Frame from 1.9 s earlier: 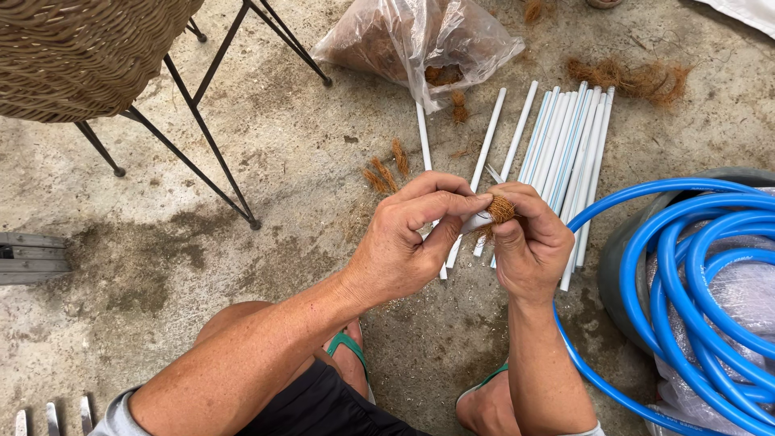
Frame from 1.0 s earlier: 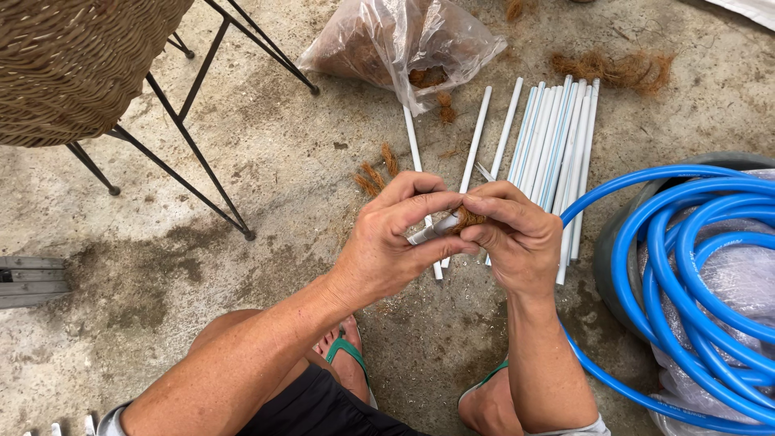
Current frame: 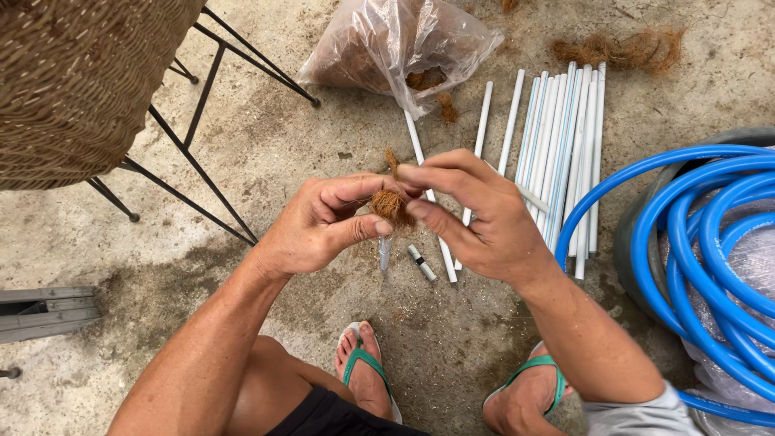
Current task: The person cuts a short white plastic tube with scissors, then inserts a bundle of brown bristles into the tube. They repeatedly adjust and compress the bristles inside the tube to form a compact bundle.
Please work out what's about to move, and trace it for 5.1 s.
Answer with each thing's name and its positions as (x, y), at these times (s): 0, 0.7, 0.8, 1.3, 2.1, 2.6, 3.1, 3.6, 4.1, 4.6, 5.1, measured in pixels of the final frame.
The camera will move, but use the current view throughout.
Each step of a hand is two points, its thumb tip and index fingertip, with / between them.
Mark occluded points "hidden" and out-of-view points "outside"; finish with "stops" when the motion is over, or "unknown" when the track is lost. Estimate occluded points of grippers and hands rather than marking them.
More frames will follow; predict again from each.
brown fiber bundle on a white stick: (387, 207) (370, 190) (374, 185) (382, 155) (387, 171) (401, 182) (385, 196) (376, 218) (368, 229) (306, 175) (304, 173)
left hand: (390, 228)/(406, 193) (372, 214)/(390, 179) (375, 208)/(392, 171) (391, 179)/(403, 150) (377, 185)/(389, 161) (391, 197)/(405, 172) (366, 196)/(398, 181) (371, 216)/(388, 196) (366, 222)/(384, 192) (296, 183)/(318, 159) (303, 183)/(322, 155)
right hand: (413, 216)/(408, 173) (393, 219)/(383, 156) (394, 203)/(378, 153) (391, 161)/(379, 128) (402, 156)/(384, 151) (407, 176)/(381, 170) (402, 184)/(379, 179) (383, 207)/(357, 194) (366, 219)/(342, 201) (405, 222)/(405, 214) (414, 273)/(418, 255)

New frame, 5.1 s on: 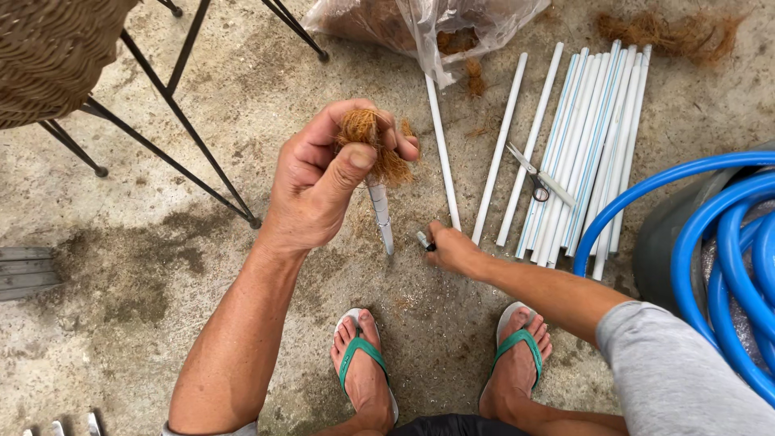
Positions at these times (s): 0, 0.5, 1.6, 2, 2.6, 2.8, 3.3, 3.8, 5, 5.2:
brown fiber bundle on a white stick: (366, 143) (370, 135) (434, 160) (440, 165) (446, 167) (448, 167) (455, 174) (413, 131) (330, 119) (334, 131)
short grey tube wound with black thread: (429, 245) (466, 159) (511, 164) (499, 152) (499, 149) (500, 144) (523, 141) (555, 135) (434, 233) (434, 233)
left hand: (368, 157)/(386, 122) (370, 148)/(392, 114) (437, 178)/(464, 139) (440, 186)/(464, 146) (450, 190)/(476, 146) (453, 190)/(477, 153) (461, 199)/(486, 163) (416, 148)/(443, 130) (324, 137)/(360, 121) (328, 150)/(365, 135)
right hand: (427, 253)/(433, 236) (478, 183)/(461, 156) (508, 192)/(479, 149) (501, 183)/(467, 143) (510, 184)/(468, 141) (507, 181)/(475, 135) (516, 177)/(498, 134) (537, 178)/(520, 129) (408, 155)/(414, 147) (409, 156)/(413, 151)

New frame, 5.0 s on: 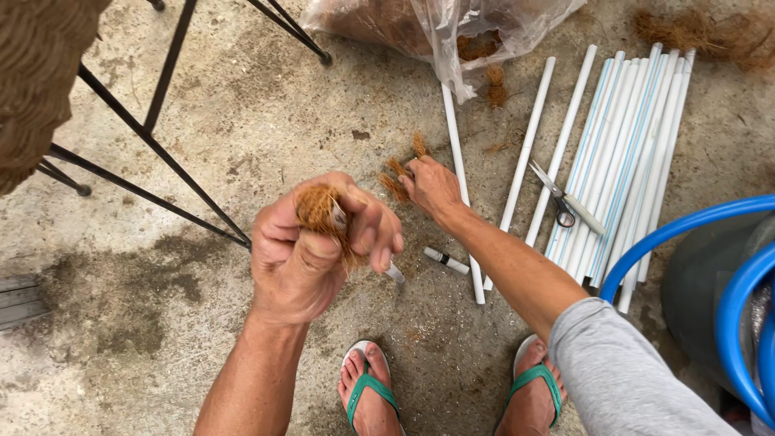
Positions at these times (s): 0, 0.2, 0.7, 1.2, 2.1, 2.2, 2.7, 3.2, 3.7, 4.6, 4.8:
brown fiber bundle on a white stick: (325, 216) (330, 231) (388, 256) (514, 279) (537, 319) (539, 313) (522, 319) (529, 323) (518, 316) (498, 299) (497, 290)
small tuft of brown fiber: (400, 170) (398, 169) (474, 145) (531, 276) (557, 297) (552, 290) (531, 299) hidden hidden hidden hidden
left hand: (319, 246)/(361, 211) (324, 263)/(367, 228) (387, 291)/(428, 247) (518, 324)/(533, 268) (580, 367)/(599, 314) (575, 354)/(592, 304) (558, 347)/(520, 249) (541, 330)/(536, 272) (524, 323)/(520, 289) (476, 294)/(482, 246) (470, 286)/(487, 236)
right hand: (402, 178)/(408, 168) (402, 177)/(407, 172) (482, 176)/(489, 147) (585, 322)/(587, 296) (606, 342)/(600, 318) (599, 349)/(593, 327) (574, 338)/(565, 315) (548, 335)/(538, 323) (534, 337)/(576, 326) (540, 350)/(556, 327) (531, 342)/(533, 340)

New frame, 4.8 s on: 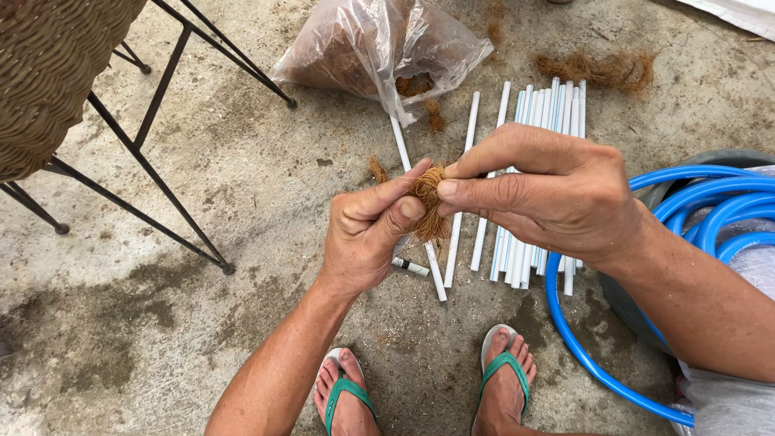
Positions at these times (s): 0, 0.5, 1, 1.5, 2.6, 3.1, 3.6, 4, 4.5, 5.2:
brown fiber bundle on a white stick: (430, 194) (420, 206) (403, 181) (366, 190) (377, 220) (397, 226) (397, 207) (392, 190) (392, 195) (372, 221)
left hand: (417, 209)/(425, 174) (404, 209)/(414, 195) (361, 188)/(356, 150) (352, 198)/(366, 133) (370, 238)/(374, 163) (398, 244)/(394, 167) (398, 231)/(387, 198) (386, 205)/(384, 182) (389, 206)/(389, 183) (352, 218)/(391, 170)
right hand: (452, 210)/(445, 191) (437, 229)/(444, 200) (408, 196)/(425, 141) (364, 216)/(379, 180) (399, 232)/(390, 209) (415, 236)/(404, 210) (429, 220)/(400, 213) (419, 228)/(391, 189) (414, 216)/(395, 183) (405, 240)/(364, 198)

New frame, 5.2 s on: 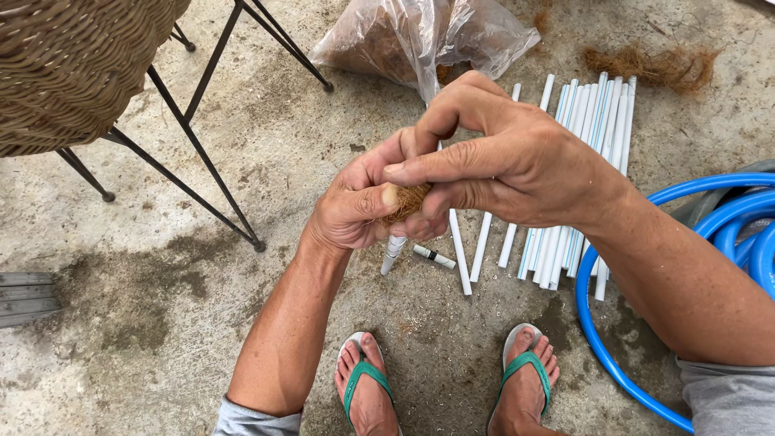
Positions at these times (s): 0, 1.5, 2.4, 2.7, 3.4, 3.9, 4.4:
brown fiber bundle on a white stick: (408, 200) (398, 148) (414, 160) (424, 158) (430, 170) (416, 191) (413, 183)
left hand: (388, 196)/(430, 151) (388, 170)/(383, 102) (418, 177)/(383, 115) (423, 176)/(398, 115) (431, 185)/(413, 121) (381, 166)/(398, 77) (418, 193)/(398, 100)
right hand: (440, 221)/(403, 175) (403, 167)/(392, 128) (423, 188)/(400, 139) (447, 174)/(409, 137) (440, 168)/(413, 144) (429, 186)/(406, 158) (435, 201)/(416, 171)

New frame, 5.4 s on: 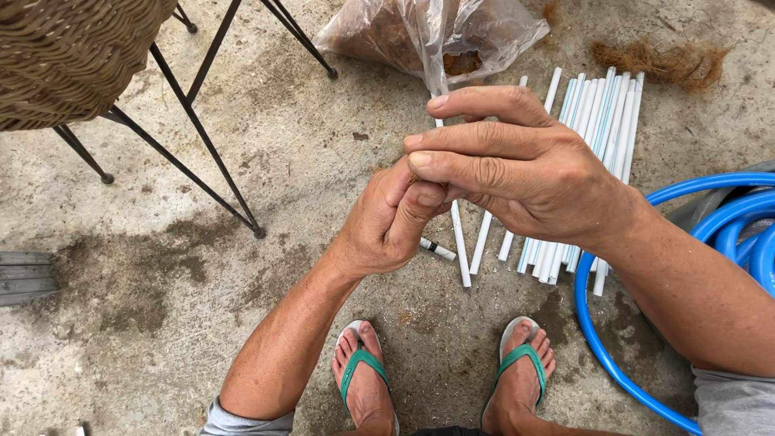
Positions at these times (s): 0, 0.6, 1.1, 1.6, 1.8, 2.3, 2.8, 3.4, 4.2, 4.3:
brown fiber bundle on a white stick: (418, 180) (393, 136) (392, 129) (385, 135) (395, 139) (396, 144) (413, 151) (390, 135) (394, 136) (401, 141)
short grey tube wound with black thread: (436, 248) (436, 248) (424, 227) (410, 171) (408, 176) (476, 170) (486, 137) (445, 155) (467, 142) (477, 133)
left hand: (432, 191)/(453, 176) (394, 158)/(417, 145) (394, 151)/(414, 137) (387, 155)/(427, 139) (398, 155)/(439, 131) (399, 165)/(443, 148) (411, 172)/(448, 163) (387, 150)/(416, 155) (391, 157)/(435, 132) (400, 158)/(440, 136)
right hand: (439, 195)/(414, 165) (431, 214)/(433, 210) (432, 250)/(432, 234) (485, 206)/(466, 172) (477, 202)/(467, 165) (510, 200)/(497, 158) (476, 186)/(477, 140) (464, 197)/(444, 111) (497, 165)/(462, 131) (499, 154)/(471, 121)

